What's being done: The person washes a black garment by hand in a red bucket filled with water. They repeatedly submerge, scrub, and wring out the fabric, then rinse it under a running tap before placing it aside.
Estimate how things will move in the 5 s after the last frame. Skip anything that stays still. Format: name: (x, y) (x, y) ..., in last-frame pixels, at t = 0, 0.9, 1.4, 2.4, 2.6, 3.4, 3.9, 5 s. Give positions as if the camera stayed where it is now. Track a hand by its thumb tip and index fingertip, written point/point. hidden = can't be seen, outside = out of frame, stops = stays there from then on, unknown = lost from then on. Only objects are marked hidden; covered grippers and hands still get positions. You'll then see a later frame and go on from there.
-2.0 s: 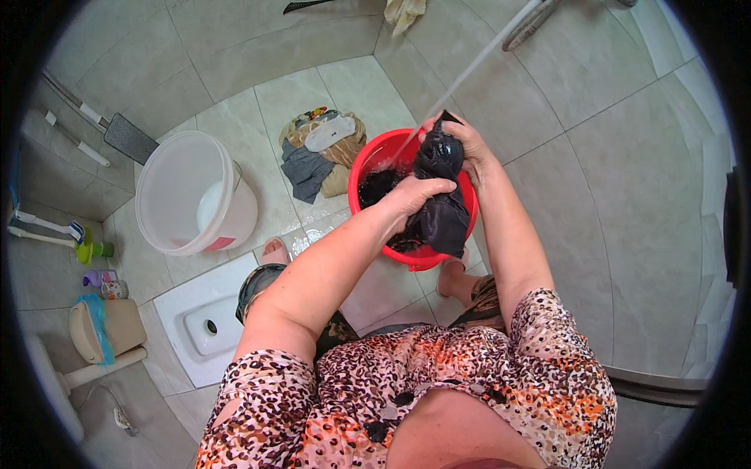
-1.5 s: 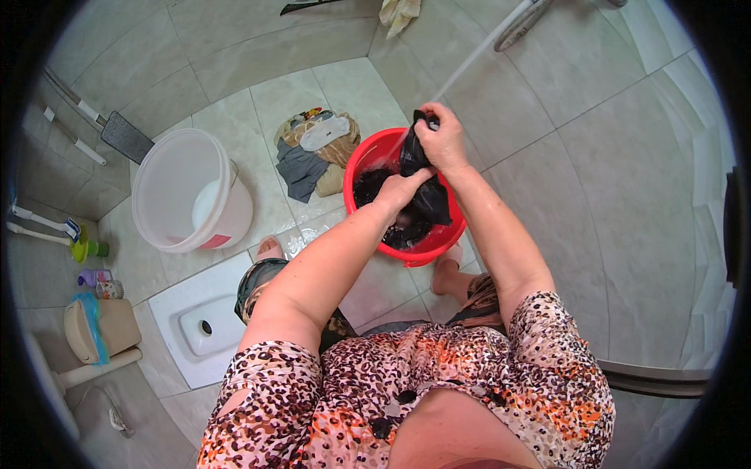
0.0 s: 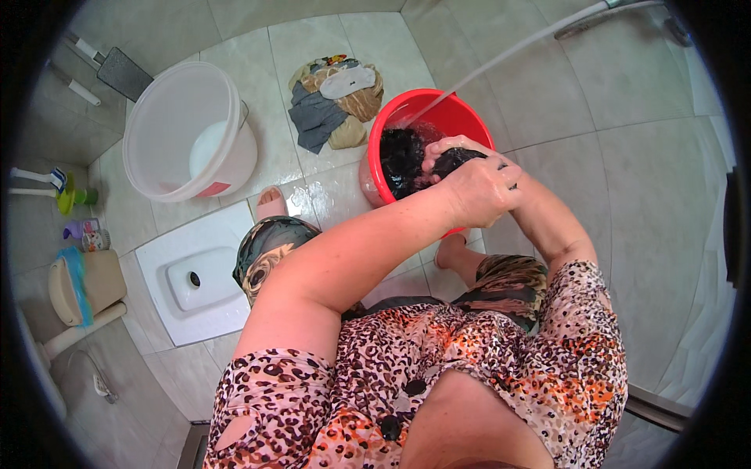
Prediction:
small black garment: (458, 162) (462, 190) (458, 190) (450, 188) (449, 187) (436, 80) (418, 42) (449, 99)
left hand: (499, 205)/(505, 198) (488, 236)/(492, 230) (483, 232)/(487, 226) (472, 228)/(474, 222) (470, 226)/(471, 220) (390, 56)/(379, 55) (383, 69)/(330, 47) (435, 98)/(405, 49)
right hand: (442, 143)/(441, 154) (432, 179)/(434, 183) (427, 179)/(430, 180) (418, 172)/(420, 173) (417, 167)/(418, 168) (469, 67)/(448, 66) (416, 6)/(426, 7) (402, 64)/(401, 65)

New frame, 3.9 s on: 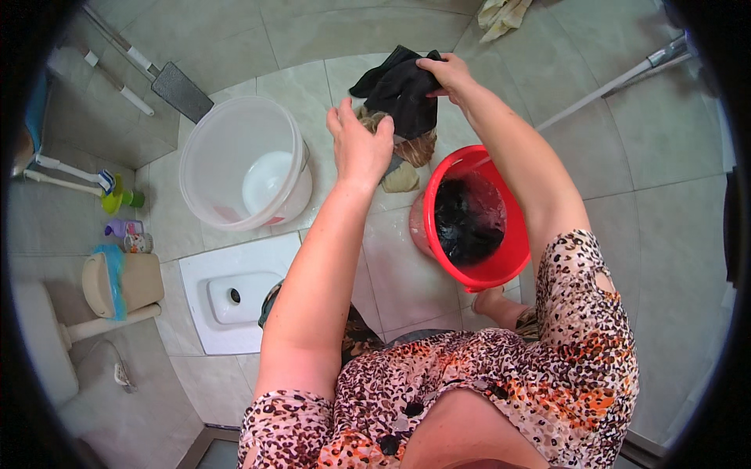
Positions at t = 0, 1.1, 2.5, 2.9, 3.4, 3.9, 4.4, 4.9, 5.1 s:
small black garment: (401, 90) (434, 135) stops
large black garment: (467, 222) (467, 222) (392, 206) (434, 210) (431, 202) (420, 230) (405, 244) (427, 221) (448, 222)
left hand: (385, 117)/(344, 102) (426, 136)/(398, 98) (413, 226)/(410, 215) (419, 182)/(419, 184) (491, 219)/(481, 204) (418, 233)/(432, 197) (421, 236)/(429, 215) (431, 203)/(434, 196) (469, 262)/(469, 244)
right hand: (416, 62)/(427, 61) (412, 115)/(414, 117) (490, 156)/(480, 159) (465, 165)/(451, 172) (465, 182)/(450, 183) (461, 180)/(453, 184) (457, 186)/(448, 191) (453, 207)/(428, 221) (454, 202)/(425, 203)

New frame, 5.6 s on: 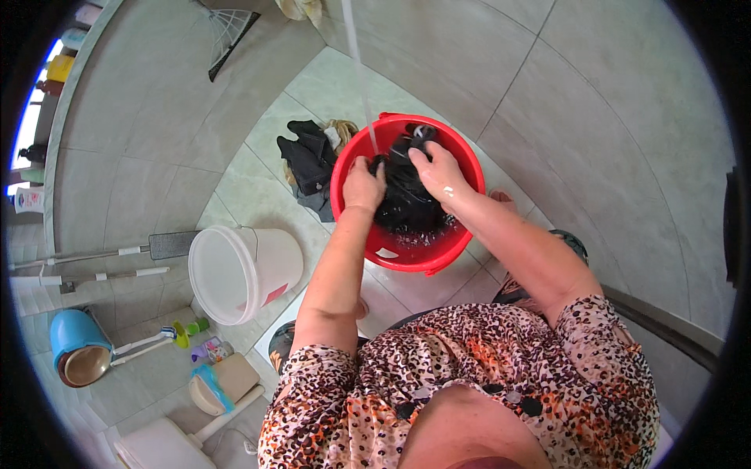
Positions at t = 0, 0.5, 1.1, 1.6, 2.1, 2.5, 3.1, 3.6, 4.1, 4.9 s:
large black garment: (405, 191) (419, 191) (414, 197) (418, 203) (405, 191) (399, 198) (403, 210) (433, 206) (404, 203) (417, 205)
left hand: (380, 166)/(366, 163) (421, 208)/(414, 178) (398, 188)/(389, 183) (430, 200)/(431, 187) (368, 187)/(353, 179) (433, 213)/(425, 179) (407, 193)/(398, 185) (419, 148)/(433, 155) (368, 183)/(359, 180) (412, 190)/(407, 164)
right hand: (410, 156)/(410, 152) (411, 244)/(416, 230) (403, 211)/(417, 203) (419, 153)/(393, 170) (412, 156)/(414, 152) (418, 243)/(424, 239) (411, 201)/(421, 204) (435, 154)/(406, 167) (428, 159)/(432, 157) (421, 207)/(436, 188)

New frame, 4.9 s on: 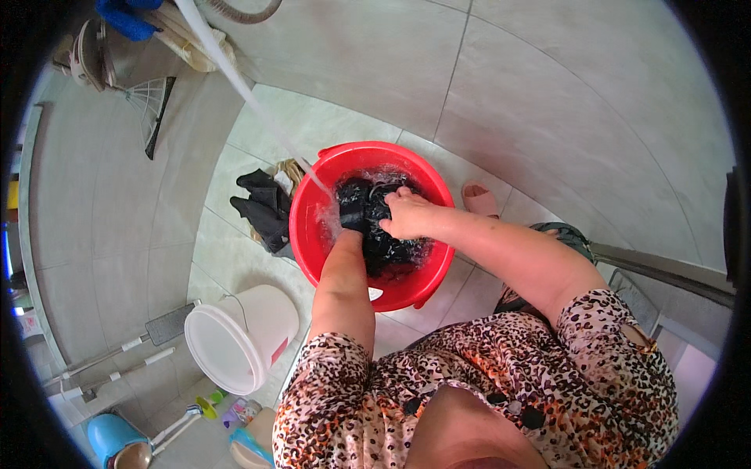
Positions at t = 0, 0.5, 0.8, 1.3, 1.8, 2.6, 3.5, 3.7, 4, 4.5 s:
large black garment: (379, 219) (382, 213) (391, 197) (387, 213) (379, 215) (382, 213) (384, 224) (386, 220) (383, 217) (325, 220)
left hand: (370, 204)/(358, 180) (386, 221)/(381, 197) (389, 177)/(377, 175) (384, 212)/(350, 186) (384, 228)/(375, 213) (364, 175)/(367, 177) (378, 225)/(368, 202) (367, 207)/(362, 205) (369, 218)/(360, 212) (296, 196)/(285, 192)
right hand: (382, 224)/(392, 199) (386, 163)/(385, 184) (382, 177)/(366, 181) (397, 276)/(386, 240) (386, 262)/(391, 248) (377, 174)/(351, 193) (403, 255)/(396, 234) (408, 260)/(404, 243) (403, 268)/(398, 257) (361, 209)/(355, 207)

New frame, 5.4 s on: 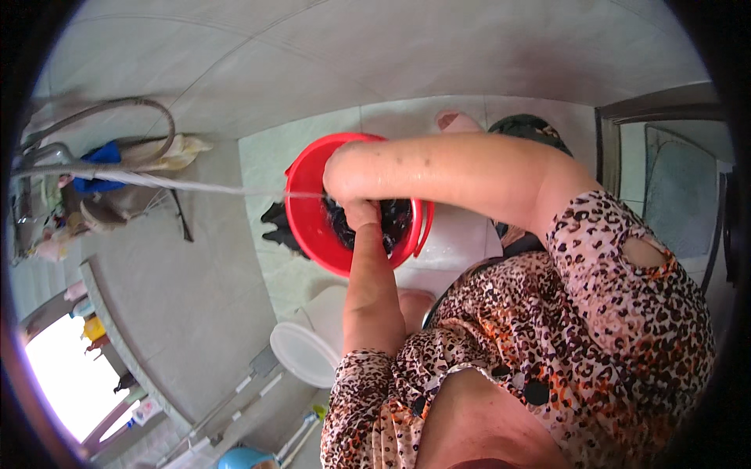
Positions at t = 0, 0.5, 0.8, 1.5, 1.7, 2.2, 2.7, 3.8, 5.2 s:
large black garment: (378, 223) (392, 228) (327, 212) (203, 235) (210, 201) (308, 119) (328, 136) (361, 175) (355, 178)
left hand: (372, 188)/(352, 186) (380, 201)/(367, 193) (297, 203)/(294, 206) (99, 263)/(108, 249) (107, 269)/(117, 248) (347, 194)/(330, 189) (333, 168)/(245, 172) (317, 182)/(315, 141) (316, 190)/(311, 142)
right hand: (359, 198)/(353, 194) (375, 213)/(366, 213) (359, 186)/(351, 178) (320, 208)/(264, 159) (290, 166)/(277, 143) (266, 75)/(258, 94) (270, 78)/(265, 94) (253, 69)/(254, 101) (206, 86)/(224, 131)

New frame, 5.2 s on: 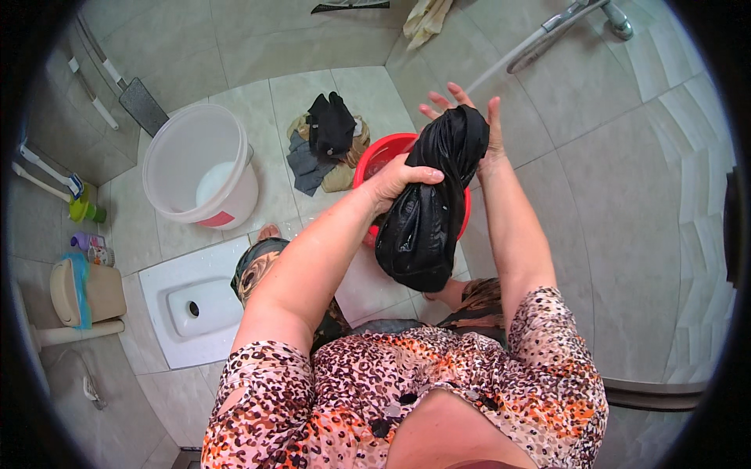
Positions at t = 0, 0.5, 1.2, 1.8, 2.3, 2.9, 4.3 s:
large black garment: (431, 197) (431, 208) (409, 194) (399, 173) (397, 173) (398, 149) (440, 216)
left hand: (440, 174)/(449, 160) (453, 183)/(445, 166) (426, 170)/(397, 143) (389, 139)/(387, 142) (358, 128)/(365, 134) (404, 136)/(365, 119) (462, 240)/(472, 229)
right hand: (508, 98)/(453, 89) (433, 111)/(432, 120) (394, 101)/(405, 102) (423, 193)/(426, 163) (446, 175)/(397, 166) (446, 169)/(412, 159) (394, 208)/(401, 210)

